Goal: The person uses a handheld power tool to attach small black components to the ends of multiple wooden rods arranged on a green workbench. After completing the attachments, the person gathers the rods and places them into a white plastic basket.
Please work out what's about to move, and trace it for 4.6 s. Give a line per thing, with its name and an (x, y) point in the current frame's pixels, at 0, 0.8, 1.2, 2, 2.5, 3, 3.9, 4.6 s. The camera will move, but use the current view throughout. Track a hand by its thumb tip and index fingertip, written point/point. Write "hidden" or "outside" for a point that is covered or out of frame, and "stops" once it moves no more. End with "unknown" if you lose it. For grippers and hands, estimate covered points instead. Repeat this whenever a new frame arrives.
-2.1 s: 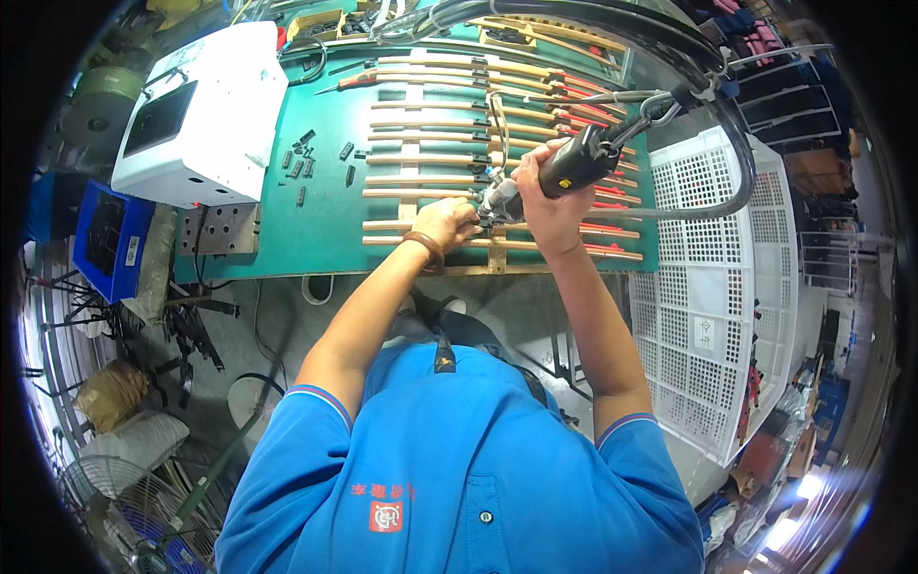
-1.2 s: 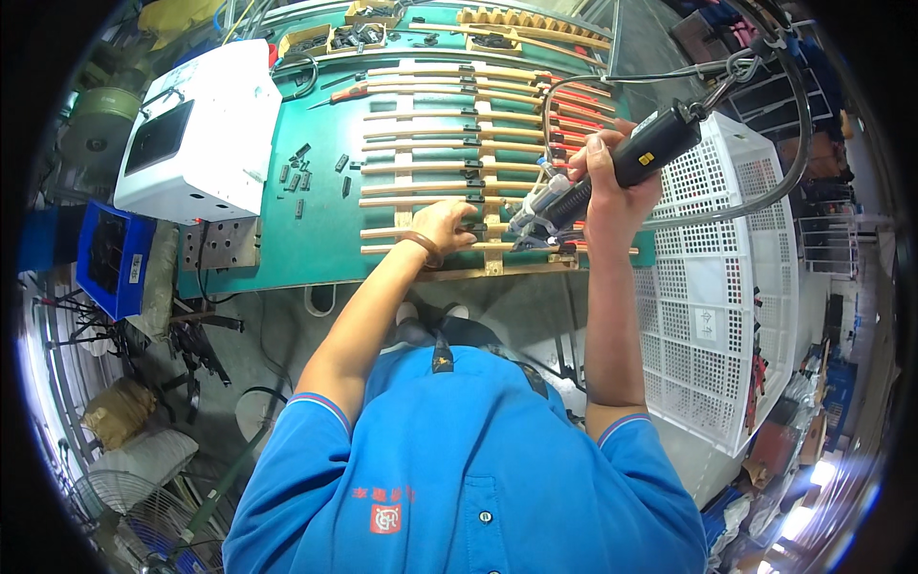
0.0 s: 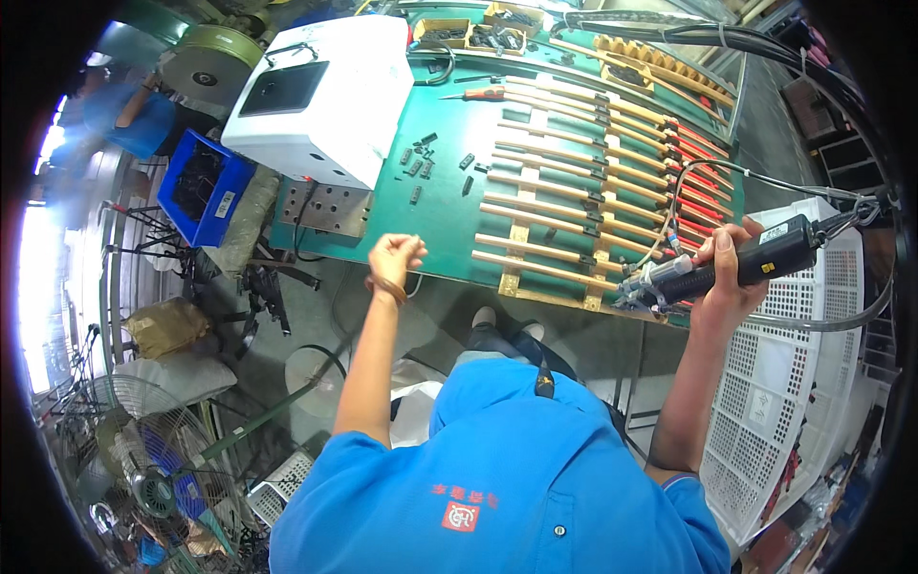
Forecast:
black electric screwdriver: (724, 267) (729, 265) (717, 247) (714, 267) (713, 261) (716, 254) (720, 257) (717, 263)
left hand: (416, 238)/(412, 238) (530, 333)/(522, 325) (518, 391)/(521, 380) (573, 308)/(577, 300) (563, 297)/(573, 282) (578, 296)/(584, 288) (551, 320)/(554, 311) (518, 376)/(541, 364)
right hand: (722, 236)/(741, 217) (719, 233)/(743, 216) (709, 215)/(725, 198) (698, 234)/(722, 213) (700, 231)/(722, 209) (700, 220)/(724, 198) (704, 227)/(731, 204) (705, 233)/(730, 212)

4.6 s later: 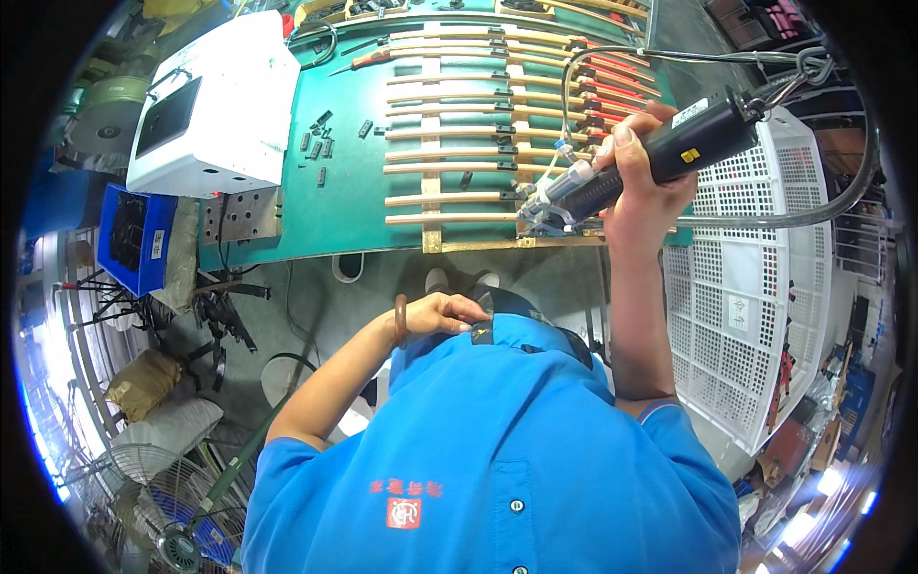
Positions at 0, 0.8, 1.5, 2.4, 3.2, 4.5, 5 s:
black electric screwdriver: (641, 164) (637, 169) (628, 153) (610, 160) (600, 161) (585, 167) (655, 116)
left hand: (465, 334)/(486, 316) (457, 259)/(461, 233) (504, 227)/(503, 216) stops
right hand: (617, 132)/(645, 105) (619, 136)/(646, 110) (599, 129)/(627, 109) (580, 142)/(613, 118) (568, 144)/(596, 124) (552, 155)/(576, 135) (634, 84)/(660, 51)

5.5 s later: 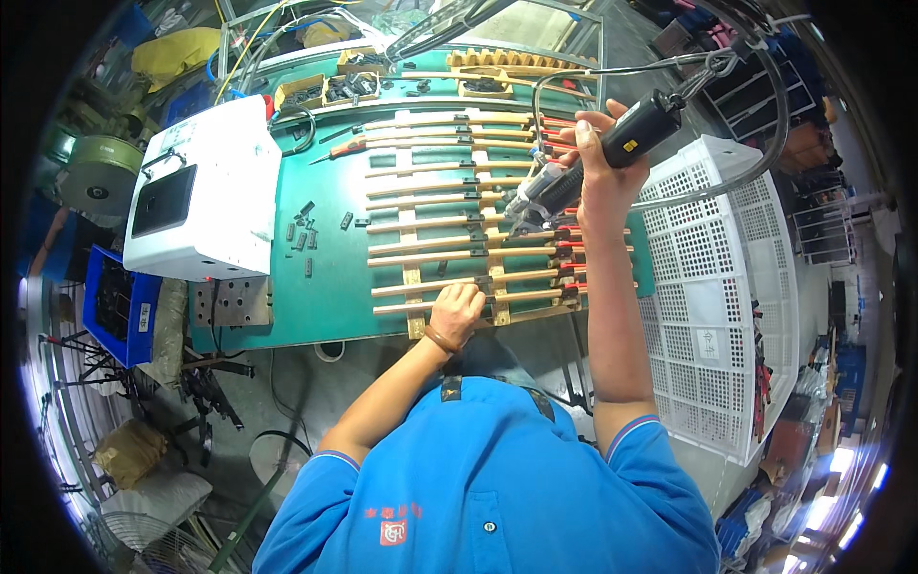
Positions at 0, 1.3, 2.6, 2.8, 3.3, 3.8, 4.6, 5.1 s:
black electric screwdriver: (598, 159) (505, 35) (492, 47) (490, 49) (490, 54) outside (514, 50) (510, 58)
left hand: (481, 309)/(480, 293) (453, 133)/(448, 123) (440, 135)/(439, 127) (442, 131)/(440, 125) (440, 135)/(438, 129) (435, 136)/(434, 122) (445, 146)/(450, 133) (447, 150)/(449, 144)
right hand: (581, 127)/(604, 102) (481, 30)/(492, 20) (461, 46)/(470, 41) (462, 51)/(474, 40) (457, 55)/(464, 51) outside (493, 45)/(500, 41) (494, 51)/(502, 38)

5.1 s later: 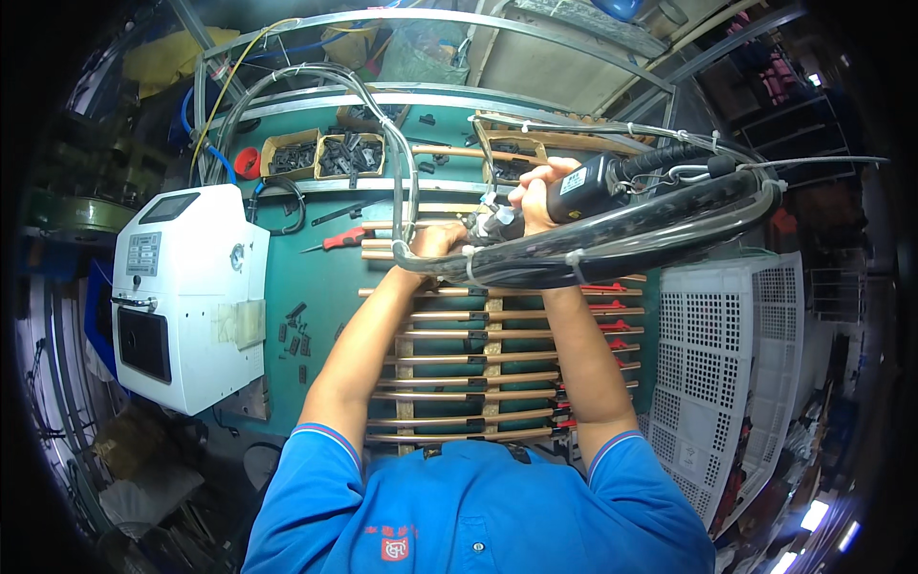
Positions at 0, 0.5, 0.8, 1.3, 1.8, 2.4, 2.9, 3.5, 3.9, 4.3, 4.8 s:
black electric screwdriver: (556, 198) (539, 196) (528, 199) (615, 179) (581, 205) (571, 210) (548, 197) (530, 203) (531, 207) (536, 203) (623, 229)
left hand: (462, 248)/(466, 240) (458, 251)/(457, 241) (459, 252)/(460, 242) (472, 268)/(471, 253) (465, 265)/(465, 250) (477, 271)/(470, 240) (455, 264)/(453, 252) (464, 265)/(462, 252) (463, 264)/(462, 251) (460, 262)/(459, 250) (467, 294)/(468, 278)
right hand: (536, 182)/(551, 159) (528, 185)/(525, 167) (534, 199)/(515, 180) (588, 155)/(613, 131) (541, 203)/(565, 181) (532, 216)/(556, 194) (500, 207)/(519, 193) (489, 220)/(506, 202) (489, 233)/(505, 198) (499, 221)/(508, 203) (603, 201)/(627, 175)

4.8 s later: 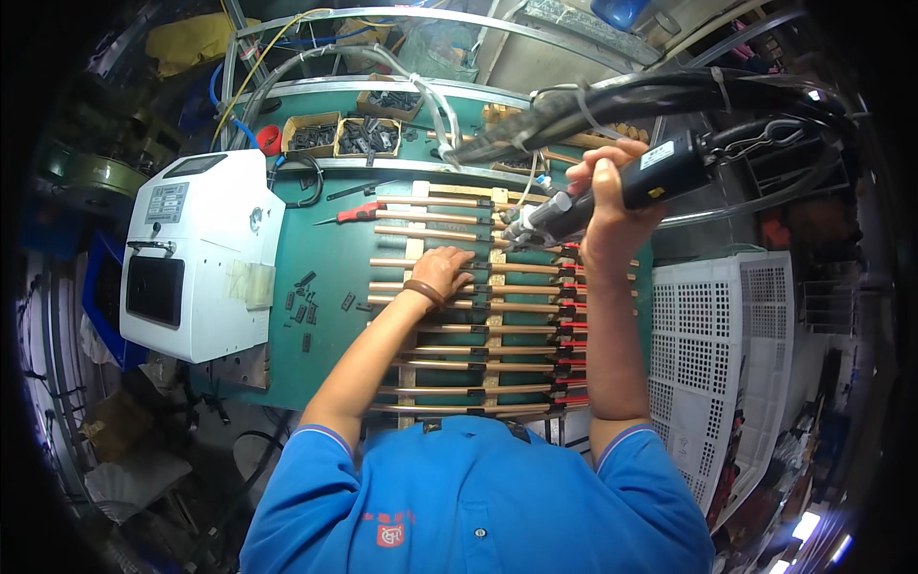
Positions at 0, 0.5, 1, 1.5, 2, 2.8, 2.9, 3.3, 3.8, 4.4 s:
black electric screwdriver: (614, 188) (563, 236) (561, 237) (550, 230) (537, 233) (561, 264) (561, 260) (553, 265) (547, 261) (531, 267)
left hand: (469, 273)/(471, 257) (470, 274)/(469, 266) (475, 274)/(470, 266) (458, 266)/(460, 247) (455, 271)/(453, 263) (475, 294)/(472, 284) (472, 295)/(470, 285) (471, 296)/(471, 285) (468, 294)/(469, 285) (452, 291)/(452, 284)
right hand: (597, 164)/(616, 144) (537, 217)/(555, 205) (529, 220)/(559, 200) (501, 239)/(522, 216) (499, 227)/(519, 218) (538, 241)/(560, 225) (535, 240)/(557, 225) (531, 245)/(540, 246) (505, 256)/(517, 245) (494, 258)/(519, 247)

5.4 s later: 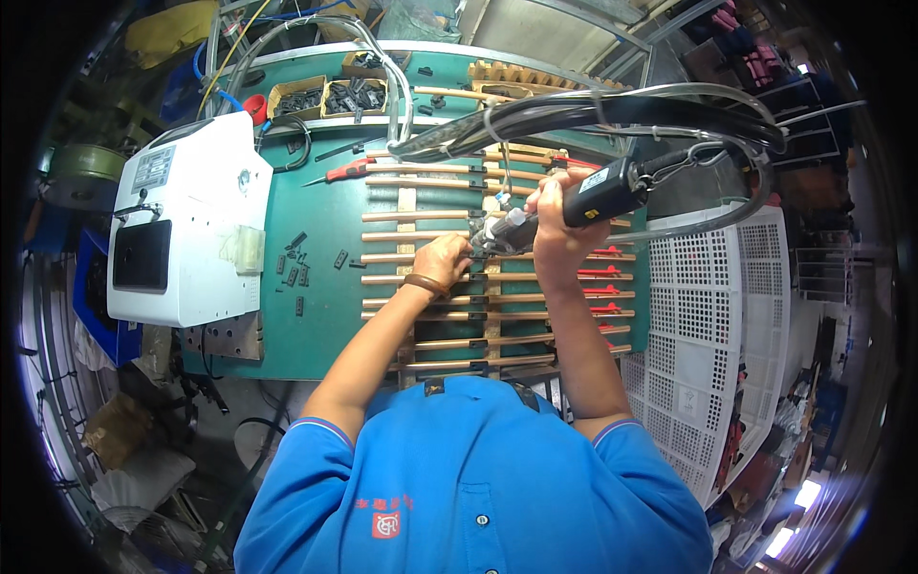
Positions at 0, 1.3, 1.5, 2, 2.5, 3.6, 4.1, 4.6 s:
black electric screwdriver: (567, 208) (540, 224) (532, 229) (544, 229) (536, 229) (550, 217) (549, 216) (558, 216)
left hand: (469, 262)/(466, 249) (447, 260)/(446, 254) (448, 258)/(447, 253) (449, 260)/(448, 254) (448, 261)/(445, 255) (474, 260)/(468, 249) stops
right hand: (537, 189)/(568, 170) (548, 208)/(515, 200) (500, 214)/(511, 203) (513, 209)/(533, 199) (504, 210)/(523, 202) (524, 197)/(549, 182) (518, 199)/(538, 187) (533, 196)/(559, 176)

